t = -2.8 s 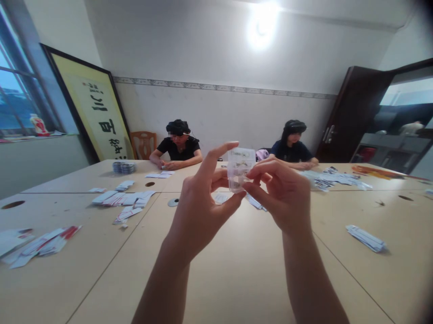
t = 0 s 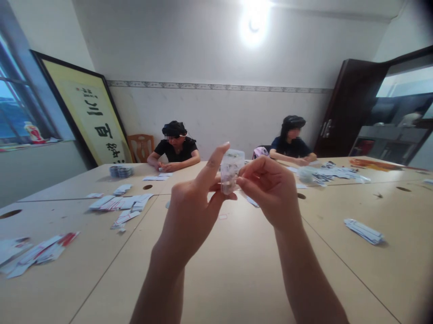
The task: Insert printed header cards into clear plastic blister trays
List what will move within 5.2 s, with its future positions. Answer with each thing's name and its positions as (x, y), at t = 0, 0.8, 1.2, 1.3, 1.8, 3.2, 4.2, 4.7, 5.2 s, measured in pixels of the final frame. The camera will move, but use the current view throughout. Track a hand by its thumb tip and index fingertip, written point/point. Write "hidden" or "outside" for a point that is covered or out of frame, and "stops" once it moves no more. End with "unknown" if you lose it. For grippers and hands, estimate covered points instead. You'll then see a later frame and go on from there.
left hand: (229, 183)/(230, 146) (228, 184)/(233, 148) (228, 184)/(231, 146) (229, 184)/(231, 147) (232, 186)/(234, 151) (223, 176)/(231, 148) (231, 183)/(237, 149) (236, 184)/(236, 149) (230, 181)/(237, 150)
right hand: (237, 181)/(247, 184) (235, 181)/(252, 187) (235, 187)/(254, 189) (236, 188)/(256, 190) (237, 188)/(259, 189) (237, 177)/(232, 181) (239, 179)/(241, 185) (240, 182)/(236, 182) (241, 181)/(234, 187)

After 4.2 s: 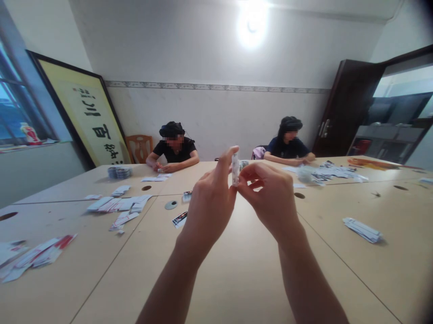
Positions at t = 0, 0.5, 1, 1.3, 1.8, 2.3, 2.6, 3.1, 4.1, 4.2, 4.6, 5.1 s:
clear plastic compartment tray: (235, 168) (234, 169) (234, 170) (236, 170) (235, 171) (233, 169) (233, 169) (233, 169) (233, 171) (232, 171) (220, 162) (227, 163)
left hand: (232, 183)/(238, 149) (237, 184)/(237, 149) (230, 181)/(238, 150) (229, 181)/(240, 151) (234, 185)/(240, 151) (244, 182)/(234, 148) (249, 185)/(232, 147) (243, 190)/(229, 147) (243, 191)/(232, 148) (243, 191)/(231, 147) (230, 182)/(229, 173) (240, 177)/(241, 173)
right hand: (240, 179)/(242, 185) (241, 182)/(237, 182) (242, 180)/(235, 187) (239, 181)/(236, 188) (235, 182)/(236, 189) (243, 181)/(238, 184) (242, 180)/(241, 177) (240, 180)/(240, 177) (239, 181)/(238, 189) (239, 181)/(238, 187) (237, 177)/(240, 177) (240, 176)/(244, 174)

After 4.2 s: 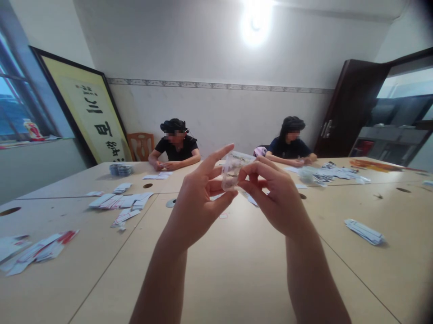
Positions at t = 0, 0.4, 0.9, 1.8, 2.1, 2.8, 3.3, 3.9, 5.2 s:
clear plastic compartment tray: (235, 170) (223, 160) (231, 161) (237, 158) (237, 158) (240, 158) (239, 158) hidden (156, 170)
left hand: (246, 190)/(234, 146) (233, 180)/(231, 172) (243, 176)/(244, 172) (243, 173)/(243, 174) (245, 173)/(242, 173) (243, 172)/(244, 173) (240, 172)/(246, 166) unknown
right hand: (242, 180)/(241, 186) (240, 176)/(243, 176) (243, 175)/(247, 173) (245, 174)/(246, 178) (245, 173)/(247, 174) (244, 173)/(238, 174) (244, 165)/(242, 167) (287, 157)/(278, 176) (208, 202)/(207, 201)

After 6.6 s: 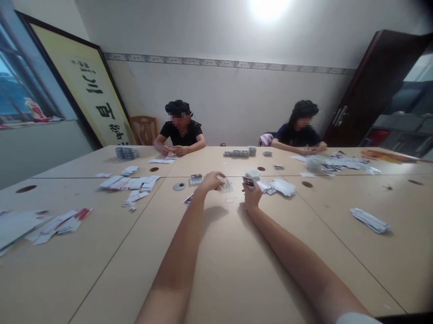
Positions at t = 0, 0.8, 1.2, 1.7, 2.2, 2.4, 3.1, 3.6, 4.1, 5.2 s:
clear plastic compartment tray: (225, 185) (230, 207) stops
black and white header card: (248, 183) (255, 180) (255, 180) (254, 180) (253, 181) (253, 180) (251, 181) (250, 181) (230, 184) (222, 194)
black and white header card: (190, 199) (197, 200) (197, 198) (199, 198) (195, 195) (194, 194) (189, 193) (189, 196) (197, 195) (193, 196)
left hand: (223, 183)/(225, 179) (195, 203)/(186, 193) (190, 196)/(188, 195) (195, 202)/(192, 191) (193, 199)/(190, 192) (189, 200)/(190, 193) (184, 194)/(182, 190) (185, 194)/(187, 191) (205, 199)/(206, 194) (222, 193)/(223, 194)
right hand: (244, 183)/(246, 184) (254, 182)/(253, 184) (254, 182)/(253, 184) (252, 182)/(252, 184) (252, 182)/(251, 183) (251, 182)/(251, 183) (250, 183)/(250, 184) (247, 183)/(248, 183) (232, 187)/(231, 189) (223, 192)/(225, 193)

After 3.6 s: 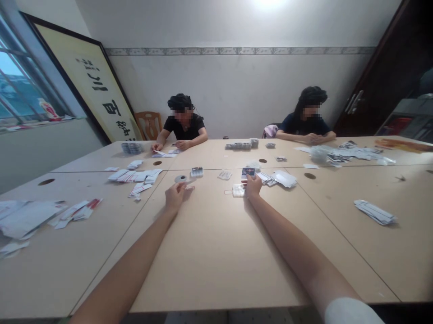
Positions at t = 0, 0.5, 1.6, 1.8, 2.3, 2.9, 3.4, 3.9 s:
black and white header card: (249, 173) (228, 176) (220, 186) stops
left hand: (185, 186)/(187, 184) (204, 191)/(205, 186) (220, 185)/(222, 186) (221, 185)/(222, 188) (217, 184)/(219, 189) (219, 185)/(220, 189) stops
right hand: (246, 175)/(247, 175) (230, 179)/(229, 181) (221, 184)/(223, 185) (220, 184)/(223, 186) (220, 186)/(222, 187) stops

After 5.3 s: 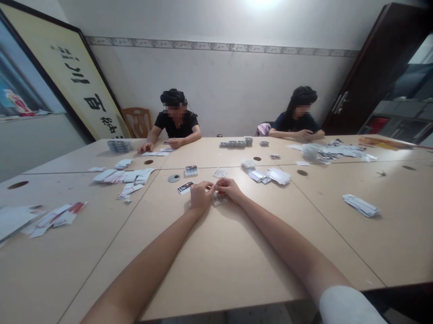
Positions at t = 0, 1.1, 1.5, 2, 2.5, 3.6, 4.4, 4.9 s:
left hand: (215, 185)/(216, 188) (214, 185)/(215, 187) (214, 185)/(214, 188) (213, 184)/(214, 187) (211, 184)/(212, 185) (212, 183)/(212, 185) (210, 184)/(210, 183) (207, 182)/(208, 181)

